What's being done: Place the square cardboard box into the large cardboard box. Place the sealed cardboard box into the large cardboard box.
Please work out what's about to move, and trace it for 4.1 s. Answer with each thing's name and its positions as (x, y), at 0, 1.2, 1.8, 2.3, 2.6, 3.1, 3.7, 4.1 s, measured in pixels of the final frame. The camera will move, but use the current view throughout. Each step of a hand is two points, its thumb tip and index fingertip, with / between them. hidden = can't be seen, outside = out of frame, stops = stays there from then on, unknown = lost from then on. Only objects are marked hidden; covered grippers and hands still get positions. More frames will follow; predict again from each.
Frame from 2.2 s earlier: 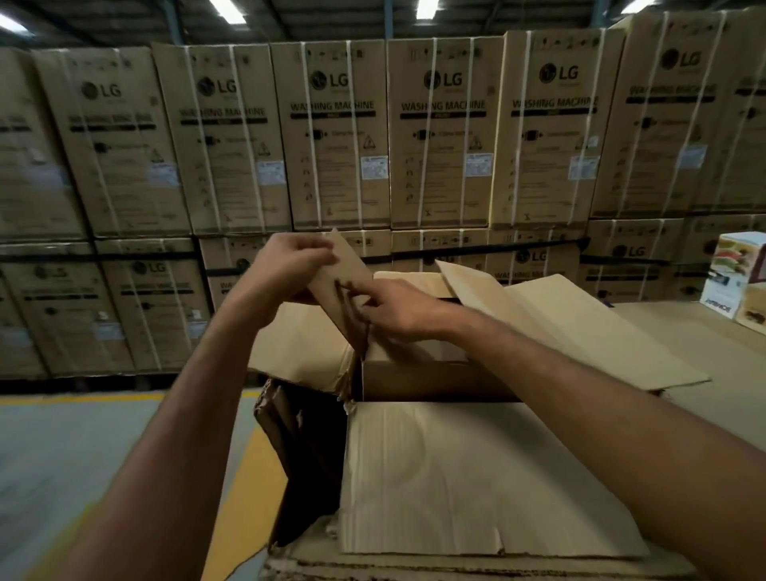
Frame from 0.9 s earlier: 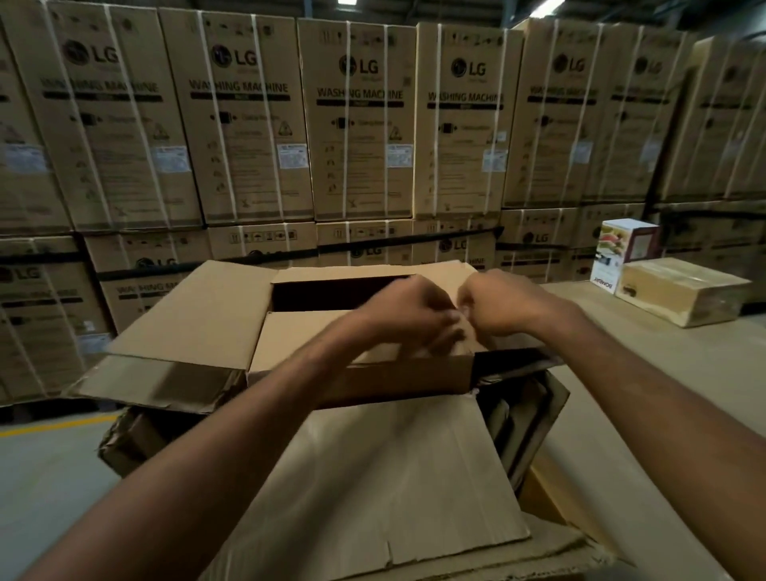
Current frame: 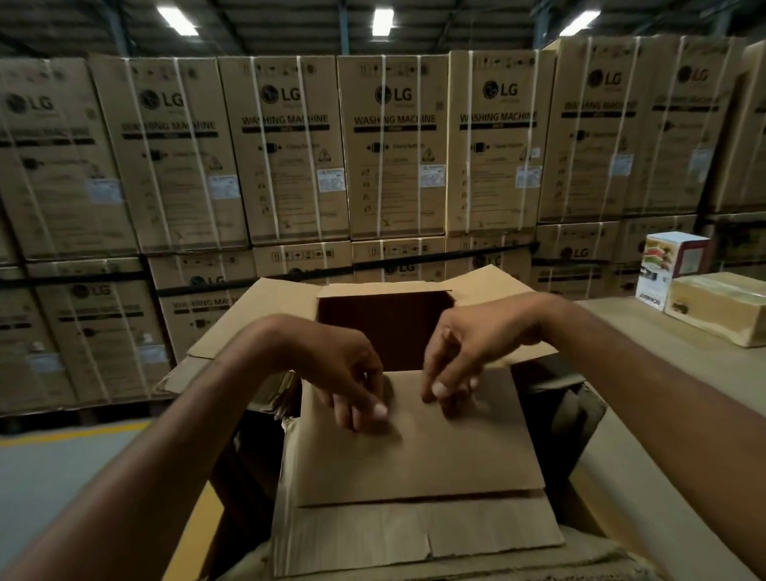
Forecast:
open square cardboard box: (389, 359) (382, 379) (386, 362) (382, 345) stops
left hand: (379, 412)/(371, 409) (350, 297)/(356, 281) (356, 310)/(363, 281) (448, 332)/(438, 308) (597, 358)/(569, 331) outside outside outside
right hand: (444, 389)/(426, 391) (412, 296)/(401, 284) (418, 296)/(409, 275) (475, 336)/(462, 315) (613, 372)/(596, 348) outside outside outside

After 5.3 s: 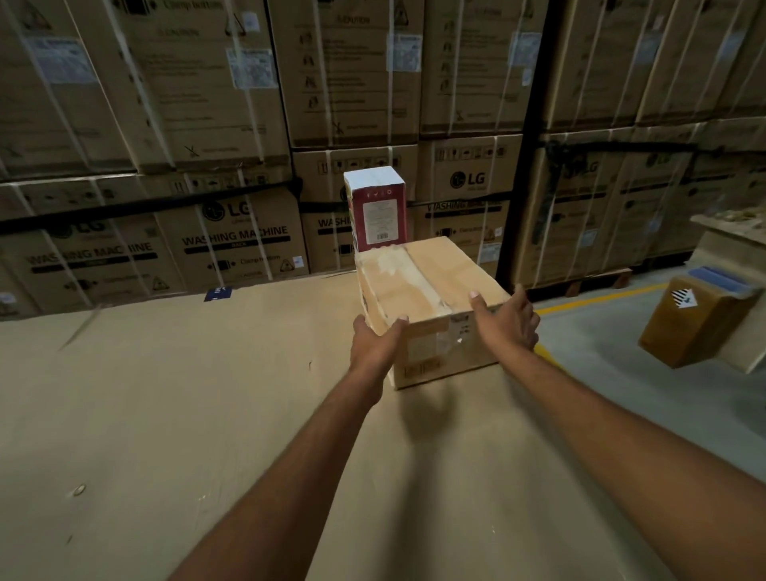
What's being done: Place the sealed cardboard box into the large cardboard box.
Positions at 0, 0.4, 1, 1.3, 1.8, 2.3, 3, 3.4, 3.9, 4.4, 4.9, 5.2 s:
taped brown cardboard box: (431, 309) (436, 311) (404, 414) (331, 578) outside outside hidden hidden hidden hidden hidden hidden
left hand: (404, 316)/(371, 318) (411, 317)/(395, 318) (325, 478)/(302, 454) outside unknown
right hand: (470, 296)/(516, 288) (464, 304)/(503, 309) (437, 459)/(509, 442) outside outside unknown

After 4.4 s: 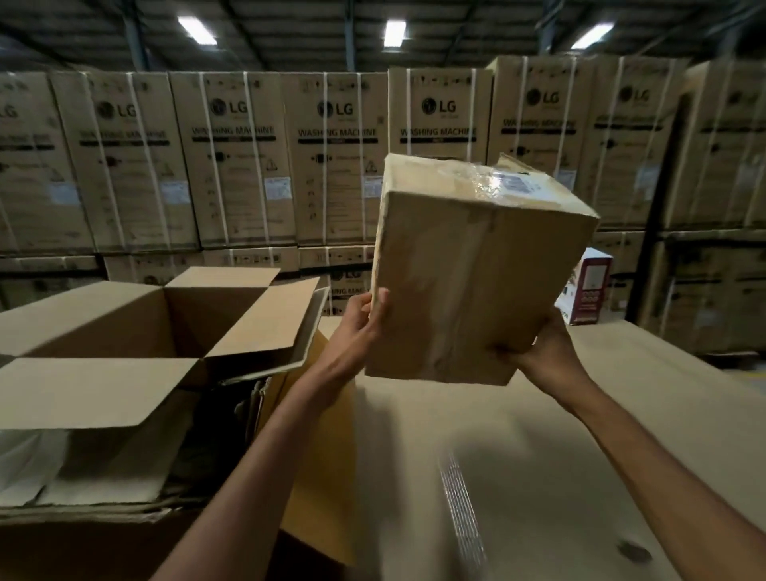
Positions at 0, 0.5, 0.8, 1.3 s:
taped brown cardboard box: (473, 270) (428, 231) (386, 176) (193, 185)
left hand: (380, 288)/(383, 285) (325, 179)/(354, 201) (281, 156)/(302, 175) (120, 243)/(119, 175)
right hand: (488, 353)/(515, 306) (469, 307)/(484, 267) (438, 251)/(444, 224) (286, 162)/(265, 195)

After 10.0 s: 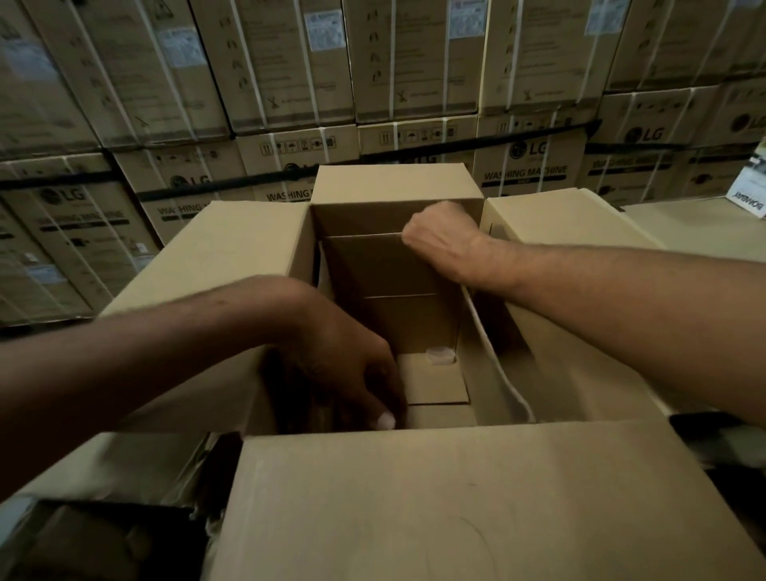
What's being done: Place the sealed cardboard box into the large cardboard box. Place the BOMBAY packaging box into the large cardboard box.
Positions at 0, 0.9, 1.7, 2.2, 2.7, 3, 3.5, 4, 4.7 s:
taped brown cardboard box: (413, 335) (402, 292) (402, 292) (402, 292) hidden hidden hidden hidden hidden
left hand: (377, 421)/(383, 405) (377, 384)/(389, 374) outside outside outside outside outside outside outside
right hand: (432, 250)/(434, 246) (461, 360)/(443, 324) outside outside outside outside outside outside outside

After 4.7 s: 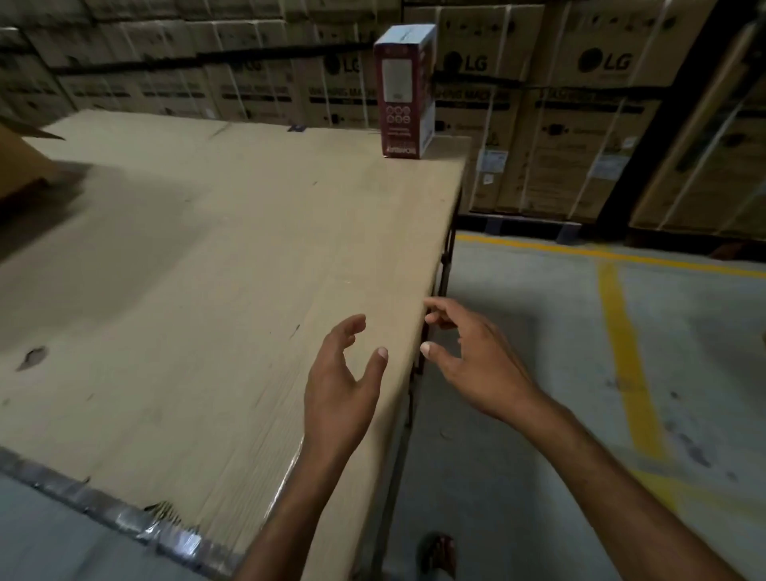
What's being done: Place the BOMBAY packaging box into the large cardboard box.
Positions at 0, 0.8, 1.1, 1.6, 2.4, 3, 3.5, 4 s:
red and white BOMBAY box: (406, 92) (406, 92) (411, 94) (395, 111) (359, 176) (271, 192) (149, 301) outside
left hand: (382, 349)/(364, 318) (410, 120)/(393, 107) (423, 43)/(403, 37) (393, 41)/(381, 46) (351, 127)/(326, 134) (320, 191)/(276, 208) (107, 327)/(141, 348) outside
right hand: (424, 347)/(424, 301) (416, 101)/(413, 78) (433, 12)/(434, 5) (424, 18)/(420, 39) (382, 102)/(399, 85) (311, 113)/(296, 62) (183, 229)/(144, 143) outside

